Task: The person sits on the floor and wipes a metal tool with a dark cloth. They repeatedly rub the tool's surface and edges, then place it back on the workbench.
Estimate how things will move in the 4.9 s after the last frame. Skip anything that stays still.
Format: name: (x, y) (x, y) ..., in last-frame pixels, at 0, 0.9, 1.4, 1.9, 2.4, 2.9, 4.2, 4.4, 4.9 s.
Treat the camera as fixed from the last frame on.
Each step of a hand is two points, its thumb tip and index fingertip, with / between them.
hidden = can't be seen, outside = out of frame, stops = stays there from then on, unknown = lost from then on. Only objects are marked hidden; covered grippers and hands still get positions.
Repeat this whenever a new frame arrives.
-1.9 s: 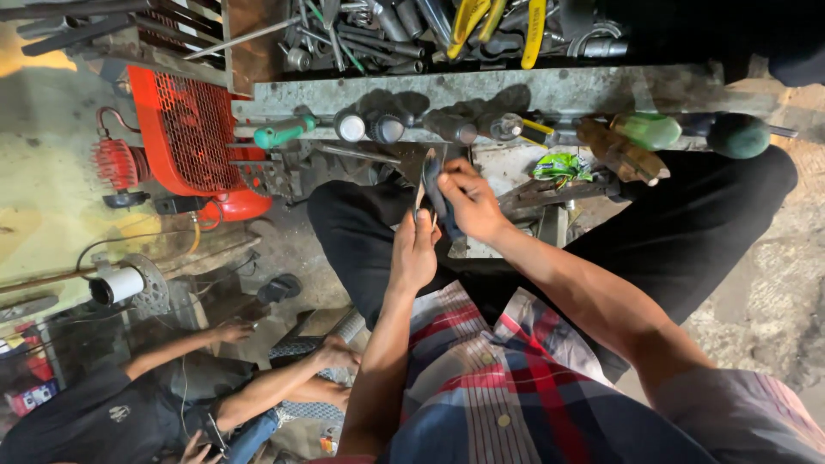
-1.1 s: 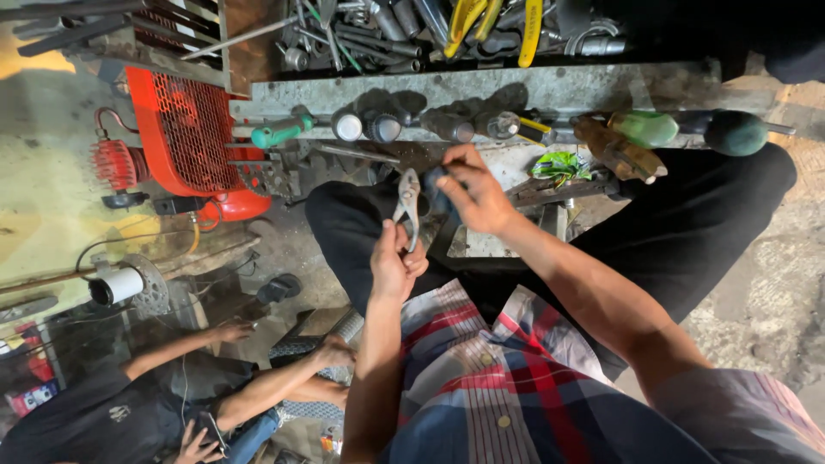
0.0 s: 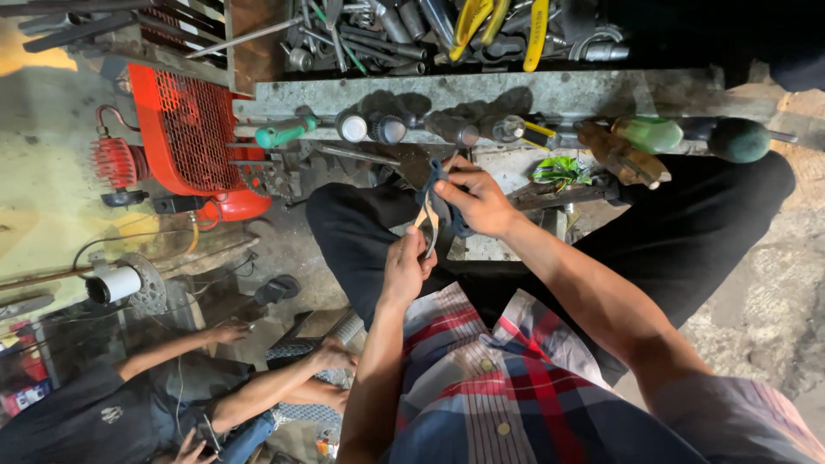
metal slip-joint pliers: (428, 215) (428, 215) (416, 207) (414, 207) (424, 214) (431, 221) (438, 218) (435, 214) (399, 207)
left hand: (410, 227)/(418, 257) (404, 221)/(443, 245) (390, 216)/(433, 241) (393, 217)/(431, 243) (427, 217)/(442, 247) (444, 216)/(432, 229) (424, 225)/(444, 255) (419, 229)/(438, 260) (376, 224)/(415, 252)
right hand: (437, 188)/(434, 194) (437, 182)/(441, 191) (430, 194)/(428, 178) (429, 200)/(423, 203) (434, 196)/(438, 203) (439, 187)/(433, 190) (449, 172)/(454, 187) (447, 179)/(453, 180) (465, 160)/(458, 160)

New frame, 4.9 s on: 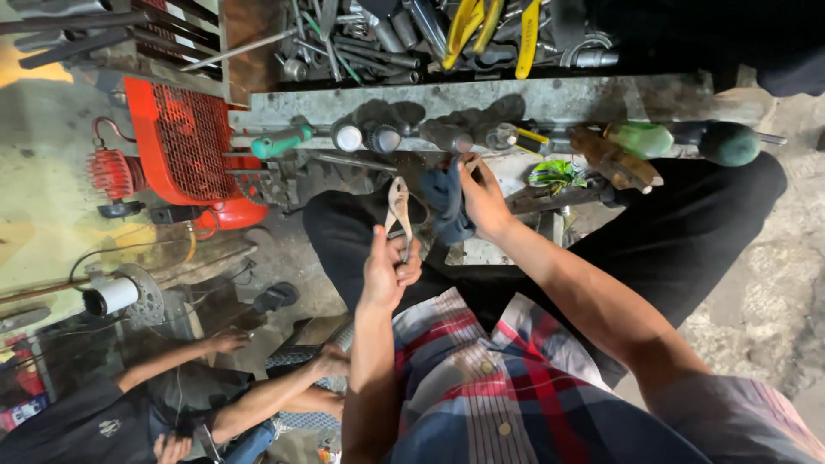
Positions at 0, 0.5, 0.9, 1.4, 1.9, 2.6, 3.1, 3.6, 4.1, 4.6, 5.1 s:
metal slip-joint pliers: (398, 210) (428, 219) (423, 237) (435, 224) (437, 220) (420, 209) (418, 208) (434, 205) (418, 205) (424, 204) (419, 213)
dark blue-grey cloth: (446, 200) (444, 194) (446, 198) (457, 196) (454, 190) (448, 191) (439, 188) (446, 178) (442, 189) (457, 184) (446, 182)
left hand: (375, 226)/(414, 255) (406, 229)/(439, 259) (399, 238)/(428, 271) (411, 236)/(441, 271) (415, 231)/(447, 264) (403, 222)/(435, 245) (404, 221)/(435, 243) (416, 227)/(445, 249) (417, 222)/(437, 243) (425, 223)/(428, 228) (431, 225)/(406, 227)
right hand: (464, 163)/(456, 163) (436, 201)/(428, 189) (437, 218)/(426, 209) (452, 182)/(442, 193) (444, 181)/(445, 191) (431, 196)/(434, 193) (427, 203)/(431, 187) (433, 198)/(431, 193) (429, 211)/(433, 194) (442, 180)/(445, 174) (433, 197)/(442, 176)

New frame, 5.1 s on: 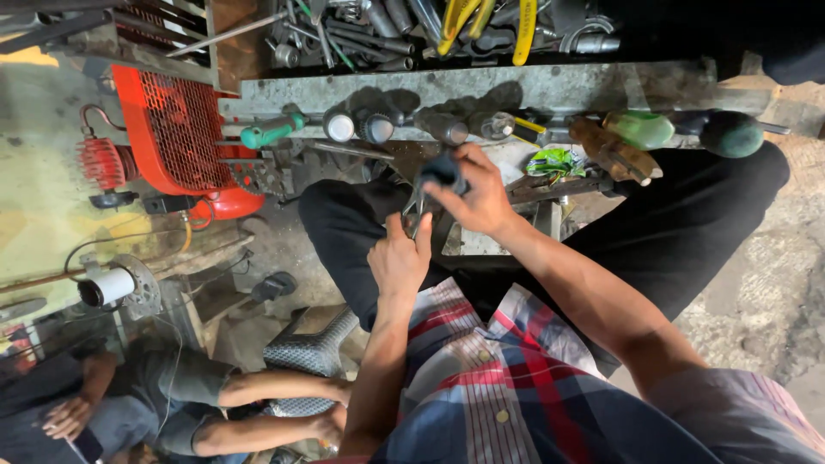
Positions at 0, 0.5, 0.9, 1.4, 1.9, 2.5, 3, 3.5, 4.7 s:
metal slip-joint pliers: (415, 206) (409, 218) (409, 232) (422, 230) (414, 208) (433, 218) (413, 229) (408, 243) (420, 228)
dark blue-grey cloth: (442, 174) (423, 194) (419, 208) (441, 194) (471, 185) (428, 216) (416, 231) (427, 234) (458, 180)
left hand: (427, 218)/(402, 221) (429, 230)/(397, 229) (422, 236)/(392, 232) (427, 237)/(397, 228) (413, 223)/(401, 215) (411, 200)/(437, 234) (399, 215)/(417, 255) (392, 233)/(398, 268) (420, 253)/(404, 254)
right hand: (429, 189)/(439, 168) (421, 203)/(424, 191) (435, 229)/(406, 218) (439, 189)/(448, 160) (474, 180)/(476, 156) (443, 223)/(424, 207) (427, 233)/(416, 221) (443, 230)/(427, 218) (462, 184)/(458, 157)

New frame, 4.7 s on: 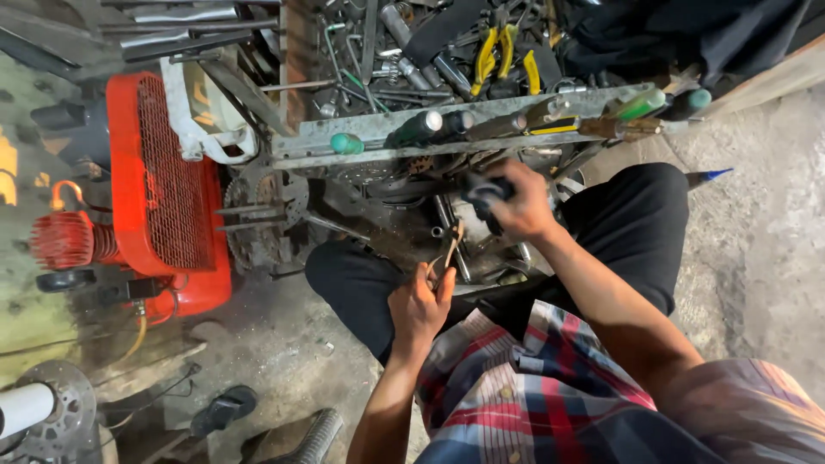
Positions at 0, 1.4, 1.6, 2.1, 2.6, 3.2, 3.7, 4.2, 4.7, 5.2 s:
metal slip-joint pliers: (450, 249) (467, 255) (463, 256) (431, 245) (432, 235) (449, 253) (438, 245) (418, 231) (429, 242) (433, 246)
dark blue-grey cloth: (486, 197) (479, 212) (476, 215) (454, 232) (451, 256) (458, 283) (464, 281) (434, 238) (441, 230) (455, 243)
left hand: (452, 270)/(433, 278) (468, 264)/(470, 290) (457, 263)/(462, 298) (417, 262)/(443, 287) (415, 245)/(412, 258) (415, 246)/(419, 250) (401, 251)/(410, 268) (403, 246)/(408, 269) (416, 249)/(423, 266) (420, 262)/(422, 281)
right hand: (489, 200)/(487, 178) (504, 179)/(476, 203) (503, 179)/(476, 202) (467, 200)/(444, 214) (459, 210)/(435, 227) (465, 223)/(424, 245) (455, 250)/(445, 270) (444, 254)/(433, 210) (446, 240)/(439, 215) (448, 249)/(445, 253)

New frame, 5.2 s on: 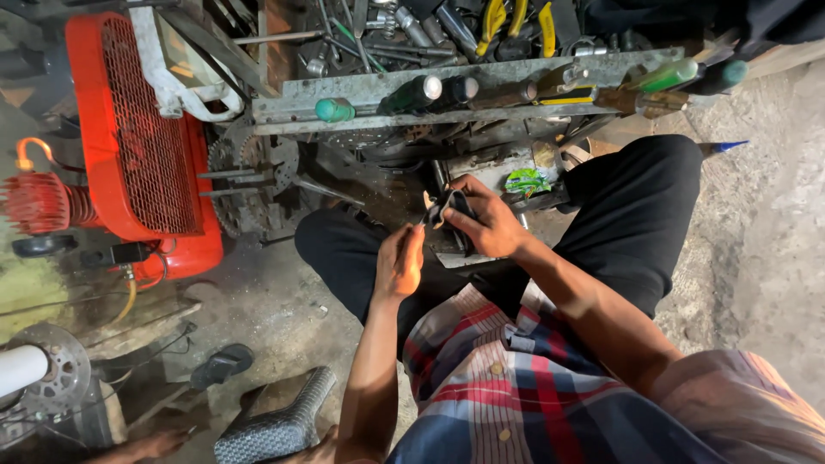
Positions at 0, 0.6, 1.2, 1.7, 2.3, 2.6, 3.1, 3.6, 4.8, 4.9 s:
metal slip-joint pliers: (432, 214) (435, 207) (412, 199) (424, 217) (424, 196) (440, 216) (433, 216) (405, 209) (453, 252) (452, 250)
dark blue-grey cloth: (456, 211) (469, 253) (446, 229) (471, 196) (453, 213) (465, 237) (455, 240) (478, 255) (471, 223) (478, 225)
left hand: (418, 230)/(419, 250) (401, 220)/(406, 234) (419, 210)/(424, 207) (427, 210)/(428, 204) (426, 208)/(426, 213) (437, 225)/(430, 228) (424, 219)/(425, 229) (386, 218)/(398, 194) (475, 255)/(476, 220) (468, 261)/(470, 211)
right hand: (448, 218)/(444, 221) (460, 230)/(453, 242) (436, 245)/(441, 230) (487, 177)/(474, 168) (455, 231)/(443, 175) (453, 231)/(444, 207) (451, 232)/(450, 215) (469, 251)/(465, 227) (467, 207)/(466, 190) (477, 206)/(471, 195)

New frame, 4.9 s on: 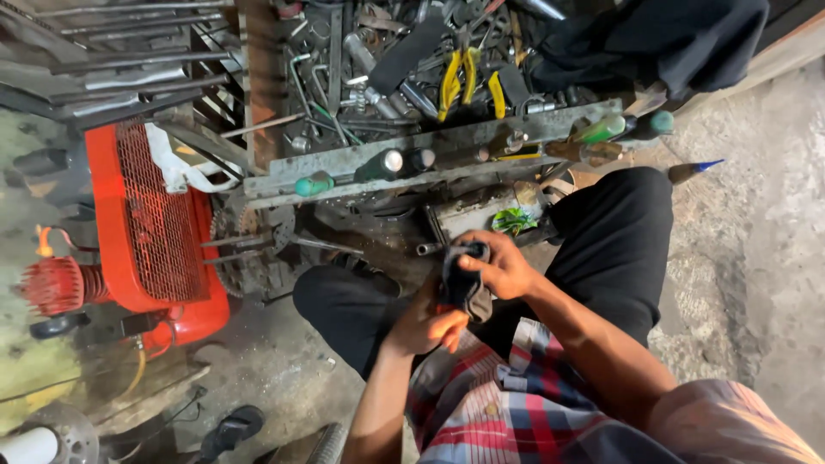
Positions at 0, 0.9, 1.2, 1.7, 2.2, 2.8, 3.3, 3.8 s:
metal slip-joint pliers: (446, 304) (444, 282) (444, 276) (460, 77) (474, 43) (464, 81) stops
dark blue-grey cloth: (465, 278) (485, 236) (480, 236) (477, 232) (482, 227) (470, 236) (441, 229) (434, 273)
left hand: (460, 314)/(457, 266) (440, 266)/(457, 285) (440, 267)/(444, 288) (461, 81)/(445, 104) (491, 53)/(449, 53) (480, 251)/(462, 234) (433, 247)/(437, 234) (421, 253)/(422, 246)
right hand: (462, 262)/(456, 251) (476, 249)/(489, 213) (472, 234)/(481, 213) (474, 235)/(470, 217) (478, 229)/(475, 211) (489, 249)/(463, 216) (463, 269)/(458, 218) (449, 268)/(456, 248)

